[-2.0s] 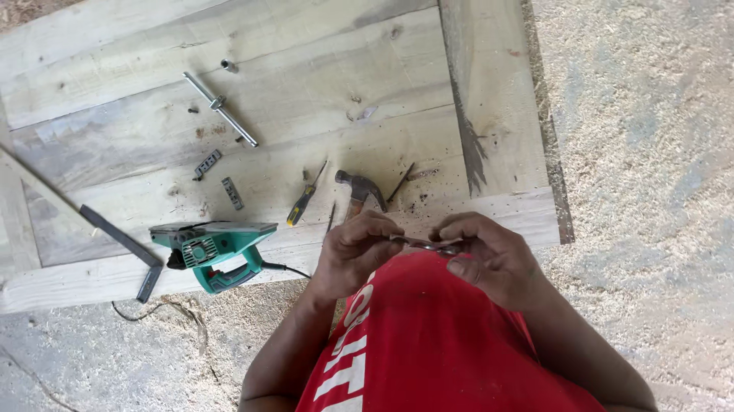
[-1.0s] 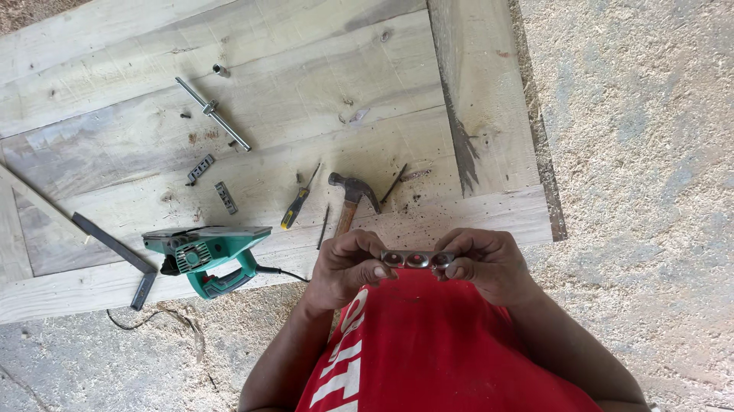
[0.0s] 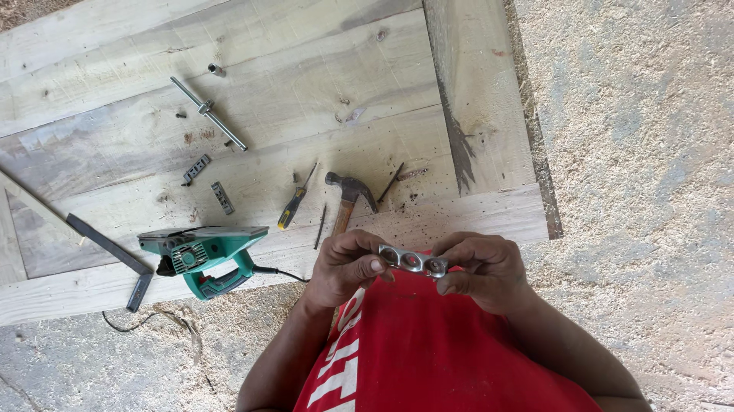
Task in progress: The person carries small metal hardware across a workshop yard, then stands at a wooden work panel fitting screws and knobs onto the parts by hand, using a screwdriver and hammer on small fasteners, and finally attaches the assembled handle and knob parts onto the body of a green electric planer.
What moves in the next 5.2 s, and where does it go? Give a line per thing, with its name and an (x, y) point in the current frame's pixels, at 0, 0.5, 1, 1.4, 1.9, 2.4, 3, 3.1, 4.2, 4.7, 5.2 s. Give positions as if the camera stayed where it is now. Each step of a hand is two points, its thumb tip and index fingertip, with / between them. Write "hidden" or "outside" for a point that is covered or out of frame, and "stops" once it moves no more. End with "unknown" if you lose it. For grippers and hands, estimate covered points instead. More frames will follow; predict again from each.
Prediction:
three-hole metal blade clamp: (412, 262) (411, 258) (412, 249) (442, 234) (447, 213) (436, 215) (436, 216) (436, 216) (476, 212) (532, 190) (538, 181)
thin dark metal rod: (320, 227) (320, 227) (320, 227) (320, 227) (317, 228) (321, 231) (449, 210) (476, 206) hidden (568, 190) (581, 172)
claw hammer with wooden handle: (342, 219) (342, 219) (342, 219) (342, 219) (342, 219) (342, 219) (342, 219) (342, 219) (351, 232) (358, 230) (360, 228)
left hand: (378, 261)/(386, 254) (378, 268)/(381, 260) (384, 265)/(380, 256) (378, 246)/(378, 243) (319, 231)/(317, 228) (327, 233)/(325, 234) (360, 235)/(358, 234) (350, 241)/(340, 224) stops
right hand: (444, 285)/(438, 267) (456, 264)/(442, 253) (450, 249)/(441, 244) (458, 224)/(458, 225) (461, 207)/(461, 209) (451, 219)/(454, 211) (452, 228)/(447, 223) (464, 216)/(460, 212) (491, 209)/(485, 202) (555, 178)/(548, 175) (560, 163)/(552, 160)

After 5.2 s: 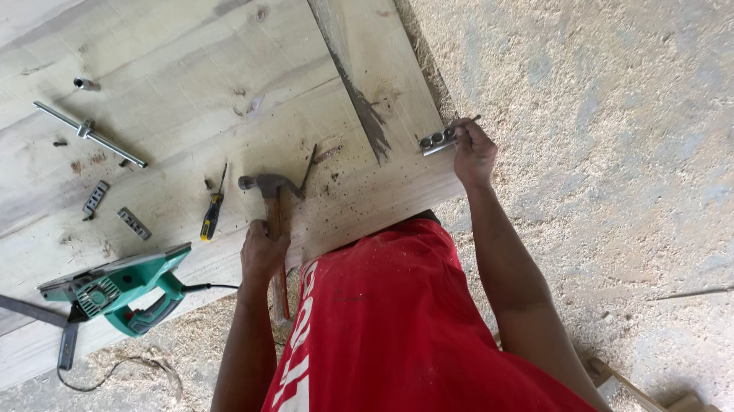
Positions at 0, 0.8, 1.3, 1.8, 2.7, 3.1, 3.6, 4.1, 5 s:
three-hole metal blade clamp: (439, 141) (437, 143) (403, 166) (375, 199) (377, 184) (378, 176) (391, 150) (381, 157) (409, 130)
thin dark metal rod: (464, 124) (434, 132) (415, 137) hidden hidden hidden hidden hidden (318, 189)
claw hammer with wooden handle: (275, 225) (415, 140) (351, 185) (267, 191) stops
left hand: (286, 236)/(265, 225) (396, 167)/(387, 155) (344, 203)/(332, 182) (351, 201)/(345, 201) (358, 198)/(352, 174) (342, 188)/(342, 172) (383, 193)/(382, 171) (359, 174)/(352, 149) (325, 210)/(323, 152)
right hand: (456, 120)/(448, 117) (448, 123)/(444, 120) (409, 154)/(406, 147) (380, 168)/(355, 173) (398, 162)/(357, 172) (392, 171)/(366, 196) (377, 159)/(367, 157) (358, 180)/(356, 163) (439, 107)/(387, 119)

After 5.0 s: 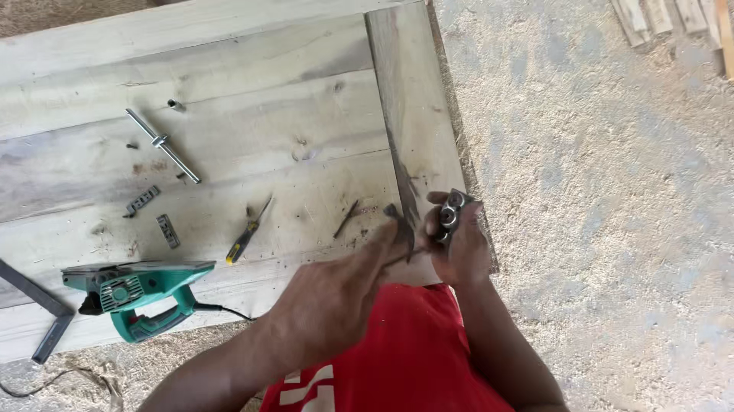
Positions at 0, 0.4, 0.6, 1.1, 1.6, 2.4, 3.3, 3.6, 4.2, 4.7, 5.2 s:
three-hole metal blade clamp: (451, 216) (453, 225) (452, 227) (450, 234) (452, 241) (452, 244) (458, 239) (470, 244) (475, 237) (460, 256) (460, 260)
thin dark metal rod: (401, 259) (417, 251) (421, 252) (426, 240) (423, 253) (424, 249) (433, 244) (446, 262) (449, 256) (430, 264) (429, 260)
left hand: (381, 272)/(391, 224) (393, 274)/(408, 245) (403, 276)/(415, 251) (422, 269)/(426, 252) (409, 264)/(404, 269) (416, 249)/(406, 259) (430, 265)/(417, 264) (440, 292)/(428, 281) (433, 285)/(430, 279) (424, 279)/(412, 281) (416, 264)/(403, 278)
right hand: (479, 203)/(431, 202) (479, 213)/(440, 201) (484, 216)/(440, 210) (474, 230)/(443, 222) (459, 247)/(436, 240) (450, 246)/(436, 237) (455, 245)/(442, 237) (490, 238)/(460, 235) (504, 222)/(473, 225) (492, 224)/(474, 240) (483, 229)/(466, 245)

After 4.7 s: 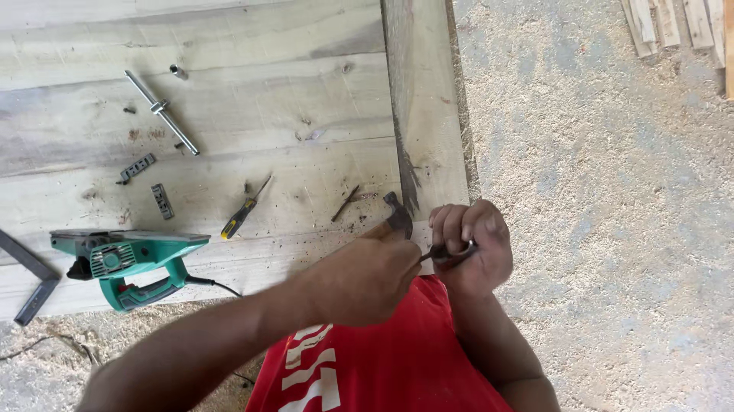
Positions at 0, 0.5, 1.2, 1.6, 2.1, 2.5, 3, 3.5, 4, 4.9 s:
three-hole metal blade clamp: (454, 252) (454, 255) (482, 246) (465, 246) (457, 227) (466, 217) (457, 233) (457, 233) (444, 247) (433, 251)
thin dark metal rod: (424, 257) (424, 253) (431, 250) (436, 248) (429, 246) (423, 245) (434, 245) (447, 247) hidden hidden
left hand: (417, 271)/(405, 273) (410, 256)/(396, 269) (450, 278)/(433, 265) (431, 258)/(416, 266) (430, 261)/(420, 255) (399, 261)/(396, 283) (423, 258)/(415, 270) (449, 267)/(439, 269) (418, 238)/(405, 266) (411, 239)/(393, 268)
right hand: (489, 222)/(469, 237) (479, 226)/(461, 241) (491, 235)/(476, 235) (500, 221)/(482, 234) (471, 204)/(457, 213) (503, 219)/(461, 211) (514, 235)/(452, 222) (490, 219)/(458, 222) (473, 216)/(446, 232) (467, 215)/(436, 229)

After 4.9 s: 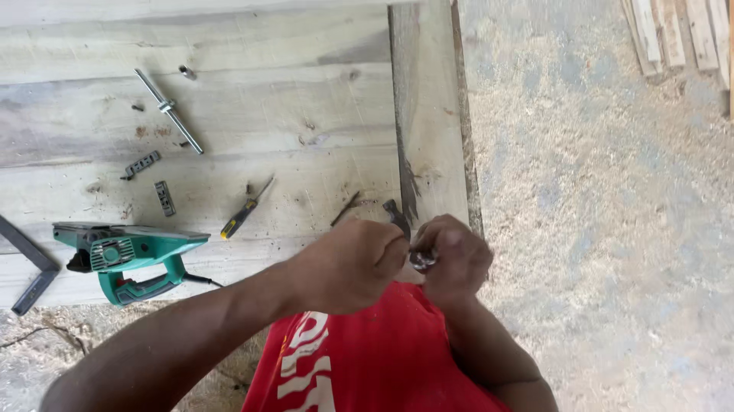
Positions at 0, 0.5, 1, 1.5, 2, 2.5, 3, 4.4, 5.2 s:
three-hole metal blade clamp: (425, 259) (443, 237) (450, 238) (453, 244) (457, 248) (454, 245) (452, 260) (415, 238) (451, 230)
thin dark metal rod: hidden hidden (424, 238) (413, 255) (416, 255) (419, 254) (423, 254) (417, 201) (432, 263)
left hand: (403, 245)/(384, 273) (431, 295)/(427, 282) (391, 250)/(388, 254) (398, 274)/(392, 261) (440, 292)/(424, 281) (428, 263)/(411, 263) (414, 260)/(403, 271) (396, 218)/(398, 225) (417, 290)/(404, 285)
right hand: (460, 225)/(430, 237) (481, 209)/(456, 224) (481, 204)/(455, 221) (503, 226)/(462, 230) (506, 231)/(468, 239) (489, 220)/(458, 240) (499, 239)/(467, 247) (441, 213)/(401, 218) (486, 205)/(454, 202)

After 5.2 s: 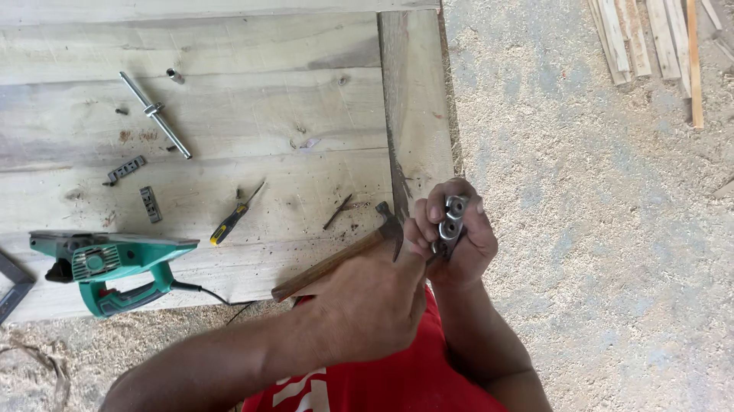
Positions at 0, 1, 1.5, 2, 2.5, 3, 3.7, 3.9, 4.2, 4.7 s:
three-hole metal blade clamp: (451, 225) (480, 224) (460, 226) (447, 257) (436, 223) (479, 232) (427, 240) (410, 224) (451, 181) (345, 233)
thin dark metal rod: (432, 259) (434, 252) (435, 248) (433, 248) (432, 248) (430, 247) (400, 251) (372, 248) (335, 243) (288, 237)
left hand: (419, 285)/(405, 281) (454, 292)/(440, 280) (422, 266)/(413, 271) (412, 269)/(396, 275) (401, 254)/(381, 265) (416, 258)/(402, 262) (383, 259)/(376, 267) (387, 280)/(385, 282) (333, 253)/(333, 249) (164, 260)/(117, 250)
right hand: (484, 200)/(453, 198) (510, 205)/(488, 191) (478, 214)/(457, 206) (459, 234)/(434, 222) (445, 217)/(425, 197) (500, 221)/(490, 200) (414, 229)/(412, 217) (411, 221)/(401, 212) (468, 157)/(445, 158) (359, 212)/(343, 208)

